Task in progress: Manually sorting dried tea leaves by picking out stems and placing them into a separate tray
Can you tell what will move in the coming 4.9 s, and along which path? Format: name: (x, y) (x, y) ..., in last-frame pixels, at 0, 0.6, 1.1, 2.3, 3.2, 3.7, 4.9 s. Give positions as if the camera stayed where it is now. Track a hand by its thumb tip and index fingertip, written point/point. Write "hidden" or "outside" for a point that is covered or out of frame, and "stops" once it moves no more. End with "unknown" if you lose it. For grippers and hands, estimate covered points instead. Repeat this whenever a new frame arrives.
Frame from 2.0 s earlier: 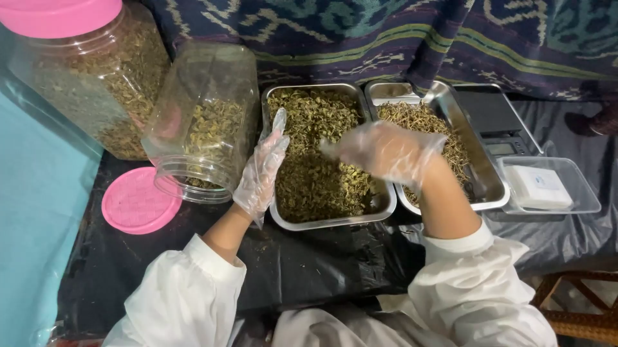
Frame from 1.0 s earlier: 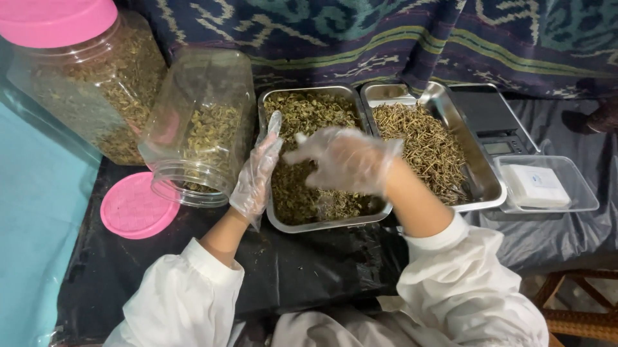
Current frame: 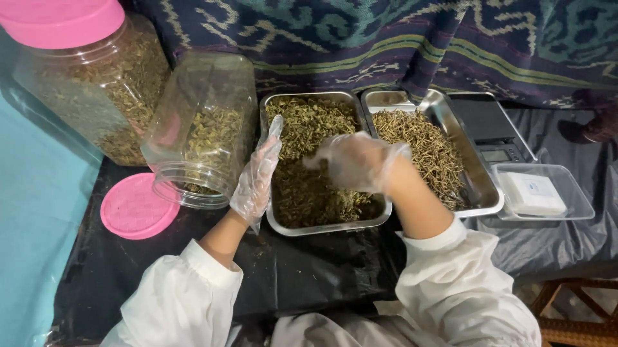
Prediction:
left hand: (262, 139)/(273, 117) (263, 147)/(278, 123) (262, 161)/(265, 135) (271, 162)/(273, 138) (266, 164)/(269, 139) (268, 163)/(270, 138) (264, 161)/(269, 137)
right hand: (343, 177)/(322, 167) (335, 136)/(331, 114) (344, 144)/(327, 124) (323, 150)/(311, 152) (328, 184)/(331, 187) (361, 184)/(362, 189) (339, 145)/(322, 141)

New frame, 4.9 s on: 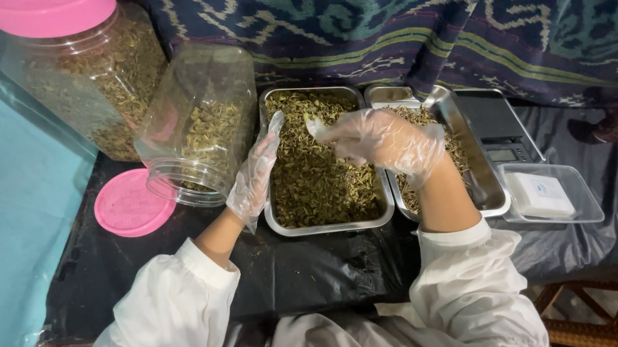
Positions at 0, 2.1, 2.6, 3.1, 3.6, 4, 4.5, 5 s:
left hand: (263, 158)/(269, 133) (262, 163)/(271, 133) (272, 161)/(277, 134) (267, 164)/(275, 137) (278, 161)/(285, 139) (277, 159)/(284, 138) (278, 152)/(281, 132) (272, 159)/(277, 135)
right hand: (342, 143)/(324, 138) (377, 157)/(339, 165) (342, 166)/(334, 171) (343, 186)/(342, 182) (336, 162)/(335, 166) (344, 147)/(339, 149) (356, 171)/(353, 173) (346, 172)/(357, 161)

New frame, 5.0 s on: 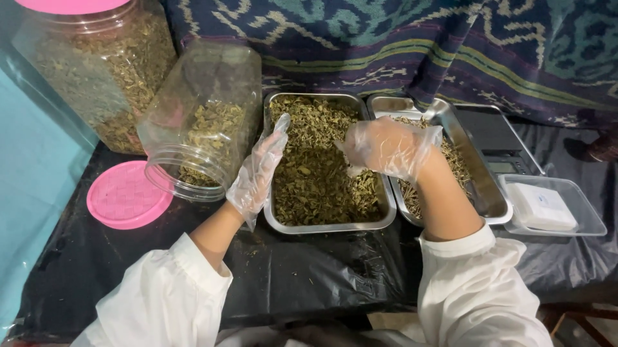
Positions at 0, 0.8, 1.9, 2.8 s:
right hand: (349, 169)/(361, 159) (448, 128)/(392, 133) (360, 141)/(342, 145) (374, 167)/(344, 188)

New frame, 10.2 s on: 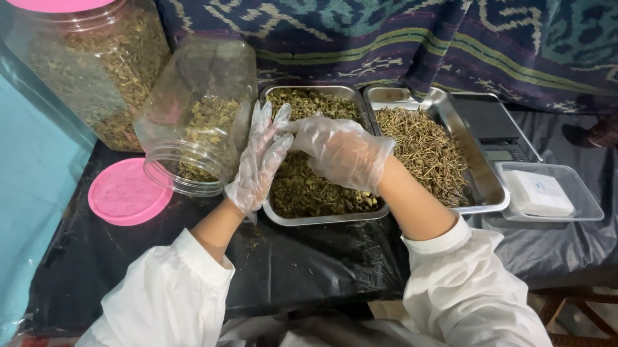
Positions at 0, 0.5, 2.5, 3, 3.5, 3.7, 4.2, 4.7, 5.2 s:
left hand: (275, 136)/(289, 123) (275, 150)/(283, 130) (264, 134)/(287, 125) (262, 145)/(266, 118) unknown
right hand: (303, 155)/(289, 141) (306, 151)/(302, 156) (425, 115)/(416, 130) (369, 144)/(365, 153) (363, 184)/(366, 176) (340, 167)/(338, 165) (356, 142)/(352, 147) (352, 169)/(355, 171) (353, 145)/(352, 142)

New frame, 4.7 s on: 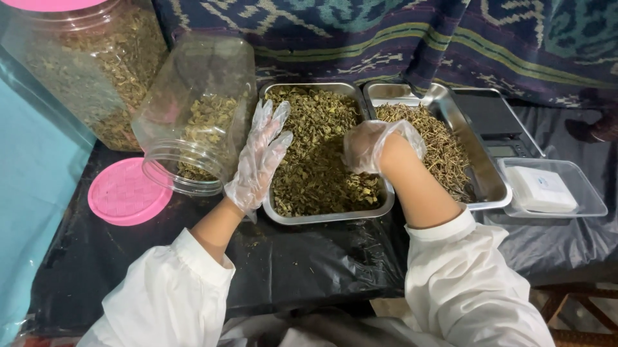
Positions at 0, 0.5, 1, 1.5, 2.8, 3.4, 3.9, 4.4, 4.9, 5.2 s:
small bunch of dried tea leaves: hidden hidden hidden hidden hidden hidden hidden hidden (323, 127) (310, 140)
right hand: (352, 165)/(356, 167) (354, 141)/(353, 138) (389, 128)/(378, 118) (434, 95)/(451, 107) (358, 134)/(350, 129) (322, 163)/(311, 160) (324, 137)/(320, 139) (306, 165)/(302, 163) (326, 122)/(314, 117) (313, 126)/(297, 120)

